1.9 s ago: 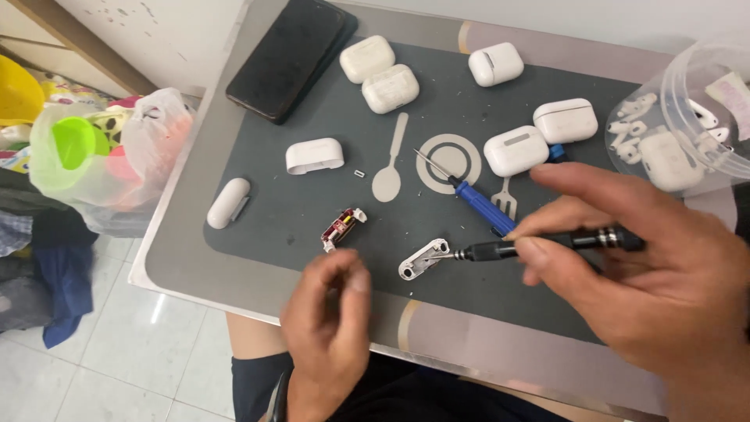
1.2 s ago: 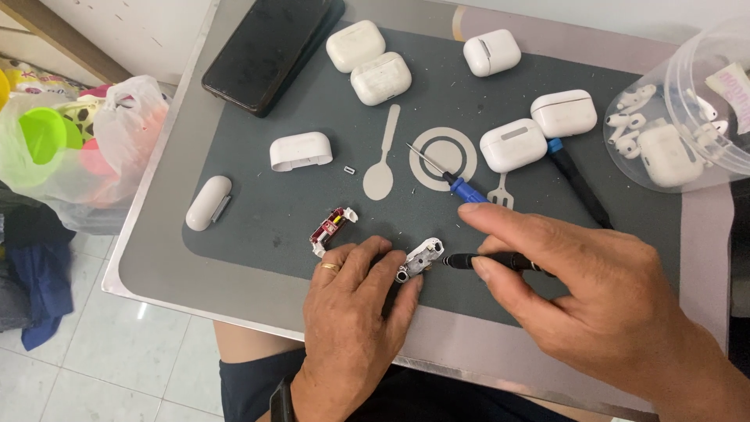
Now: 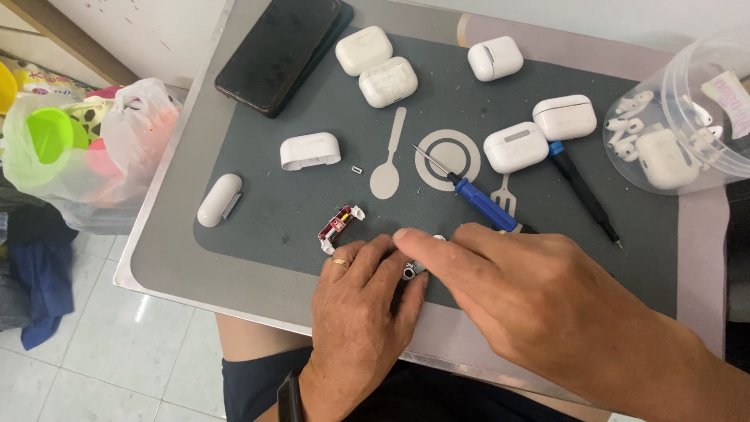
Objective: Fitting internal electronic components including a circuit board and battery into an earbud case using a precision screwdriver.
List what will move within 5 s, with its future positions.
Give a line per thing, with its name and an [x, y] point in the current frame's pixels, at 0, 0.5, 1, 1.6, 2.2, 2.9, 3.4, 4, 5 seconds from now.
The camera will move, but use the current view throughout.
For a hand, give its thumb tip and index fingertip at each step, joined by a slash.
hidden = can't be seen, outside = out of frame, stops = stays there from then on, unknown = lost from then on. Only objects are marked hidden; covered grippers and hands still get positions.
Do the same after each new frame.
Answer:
right hand: [461, 260]/[414, 238] [427, 255]/[422, 230] [463, 253]/[399, 236] [432, 234]/[422, 236] [419, 247]/[398, 228] [418, 248]/[401, 236] [433, 249]/[391, 228] [447, 243]/[410, 246] [439, 235]/[420, 240]

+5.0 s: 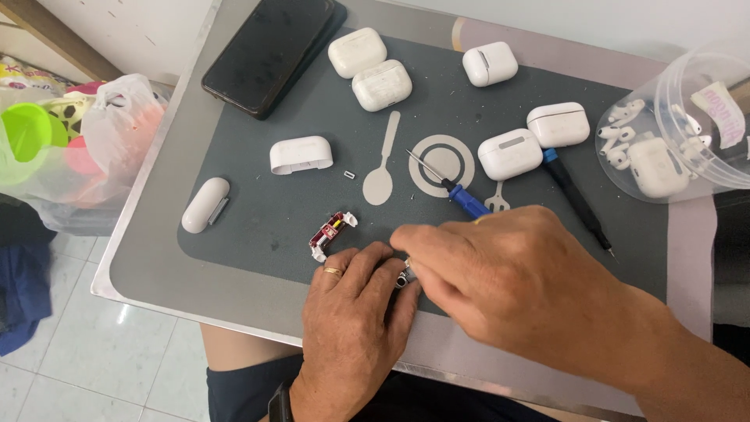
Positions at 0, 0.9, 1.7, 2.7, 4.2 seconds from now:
black precision screwdriver with silver rings: hidden hidden hidden [495, 178] [464, 234]
left hand: [417, 278]/[402, 260] [418, 282]/[401, 262] [416, 283]/[402, 268] [396, 281]/[394, 262] [336, 242]/[326, 229]
right hand: [436, 245]/[416, 251] [417, 238]/[416, 249] [443, 246]/[430, 210] [534, 184]/[501, 155] [441, 245]/[414, 229]

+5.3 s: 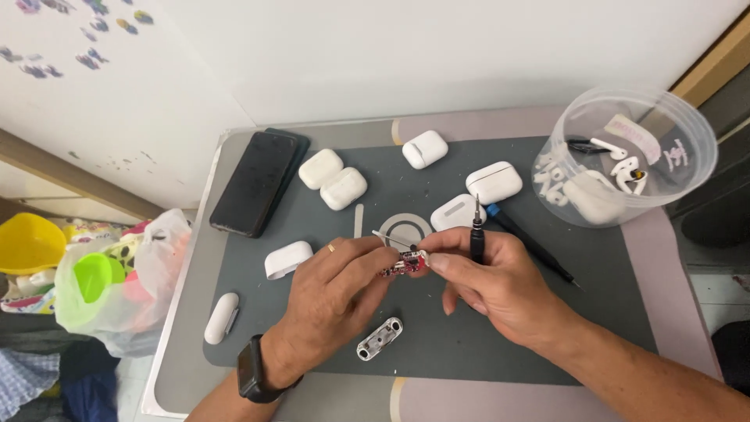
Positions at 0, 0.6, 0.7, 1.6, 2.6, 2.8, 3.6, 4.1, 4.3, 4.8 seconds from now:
black precision screwdriver with silver rings: [477, 240] [465, 249] [463, 252] [471, 242] [486, 243] [488, 244] [474, 273] [467, 265] [461, 269] [431, 303]
red circuit board and battery assembly: [405, 263] [393, 267] [394, 269] [404, 260] [408, 261] [410, 262] [402, 275] [400, 282] [391, 286] [352, 336]
left hand: [388, 264]/[393, 254] [385, 276]/[387, 258] [388, 278]/[389, 256] [384, 277]/[385, 257] [378, 277]/[378, 253] [378, 274]/[379, 252] [396, 291]/[394, 260] [397, 307]/[404, 270] [385, 307]/[390, 284] [354, 351]/[355, 333]
right hand: [435, 259]/[420, 250] [424, 267]/[410, 262] [422, 269]/[407, 262] [429, 261]/[413, 247] [432, 264]/[426, 243] [432, 265]/[427, 243] [421, 285]/[413, 264] [415, 285]/[409, 260] [411, 289]/[401, 256] [404, 329]/[388, 303]

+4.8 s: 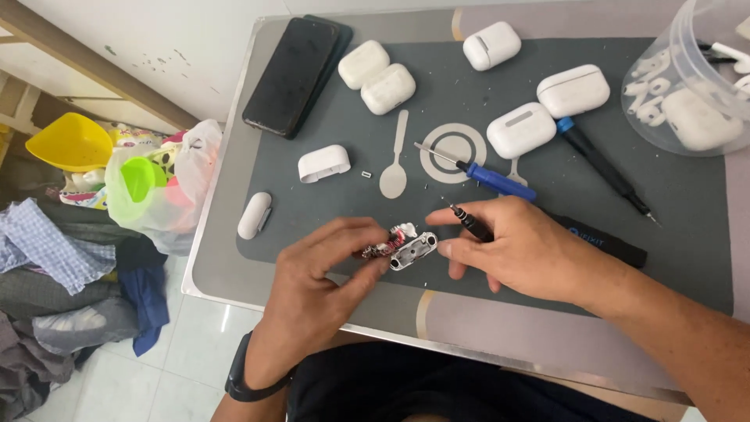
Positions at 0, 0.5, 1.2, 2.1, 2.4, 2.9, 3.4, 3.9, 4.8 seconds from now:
black precision screwdriver with silver rings: [473, 225] [470, 230] [472, 213] [488, 212] [489, 213] [487, 217] [479, 216] [472, 218] [487, 199]
red circuit board and battery assembly: [388, 243] [405, 247] [419, 248] [412, 241] [413, 239] [407, 234] [403, 234] [412, 236] [413, 237]
white inner earbud case housing: [412, 251] [412, 251] [412, 251] [412, 251] [412, 251] [412, 251] [423, 246] [431, 243] [436, 243]
left hand: [388, 259]/[390, 241] [404, 264]/[409, 244] [407, 257]/[412, 238] [377, 262]/[353, 236] [394, 262]/[371, 233] [407, 248]/[393, 216] [405, 253]/[400, 228] [410, 249]/[410, 233] [411, 247]/[410, 225]
right hand: [442, 247]/[425, 222] [444, 254]/[424, 224] [440, 229]/[423, 233] [431, 249]/[422, 241] [431, 248]/[423, 236] [430, 251]/[415, 232] [443, 236]/[427, 225] [444, 245]/[424, 220] [470, 216]/[440, 207]

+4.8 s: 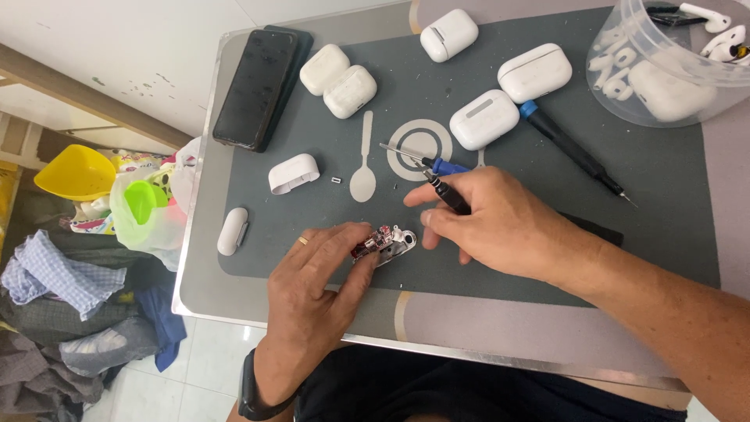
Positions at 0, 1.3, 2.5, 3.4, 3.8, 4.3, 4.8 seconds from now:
black precision screwdriver with silver rings: [450, 196] [440, 232] [434, 234] [434, 235] [436, 236] [429, 241] [432, 243]
red circuit board and battery assembly: [374, 243] [388, 250] [391, 254] [395, 254] [394, 252] [384, 254] [378, 257]
white inner earbud case housing: [397, 246] [416, 256] [403, 256] [404, 257] [403, 255] [392, 258] [384, 260]
left hand: [374, 252]/[368, 231] [372, 264]/[372, 233] [364, 272]/[371, 252] [369, 272]/[375, 255] [368, 272]/[372, 255] [364, 273]/[371, 262] [370, 277]/[362, 248]
right hand: [432, 215]/[407, 207] [432, 246]/[467, 272] [436, 242]/[432, 270] [431, 243]/[432, 271] [435, 249]/[432, 271] [414, 249]/[384, 240] [415, 251]/[385, 241]

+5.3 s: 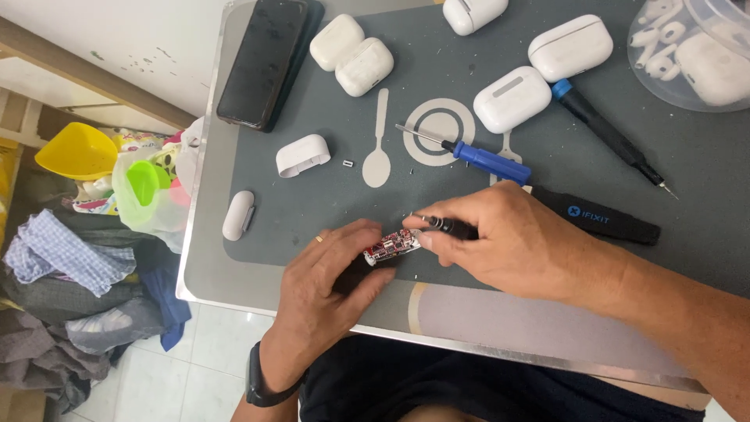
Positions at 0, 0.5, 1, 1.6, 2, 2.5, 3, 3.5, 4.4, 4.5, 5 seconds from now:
black precision screwdriver with silver rings: [454, 227] [462, 207] [452, 211] [454, 209] [451, 216] [452, 224] [449, 248] [449, 257] [454, 248] [452, 249] [443, 260]
red circuit board and battery assembly: [393, 245] [386, 241] [393, 231] [395, 240] [397, 239] [392, 255] [382, 262] [380, 258] [375, 262] [374, 257] [392, 256]
white inner earbud case housing: [398, 249] [401, 246] [410, 234] [409, 234] [410, 233] [396, 238] [390, 246] [394, 244] [398, 254] stops
left hand: [390, 266]/[378, 236] [389, 259]/[385, 227] [395, 259]/[383, 208] [401, 264]/[394, 227] [388, 256]/[389, 232] [393, 269]/[369, 233] [388, 278]/[374, 238] [386, 274]/[379, 233] [392, 275]/[383, 230] [391, 281]/[375, 226] [389, 266]/[384, 248]
right hand: [425, 239]/[403, 224] [439, 223]/[429, 238] [413, 248]/[395, 242] [416, 250]/[388, 226] [409, 248]/[390, 222] [414, 258]/[390, 218] [405, 268]/[386, 220] [401, 262]/[395, 221] [401, 274]/[385, 234] [400, 271]/[389, 236] [400, 267]/[394, 243]

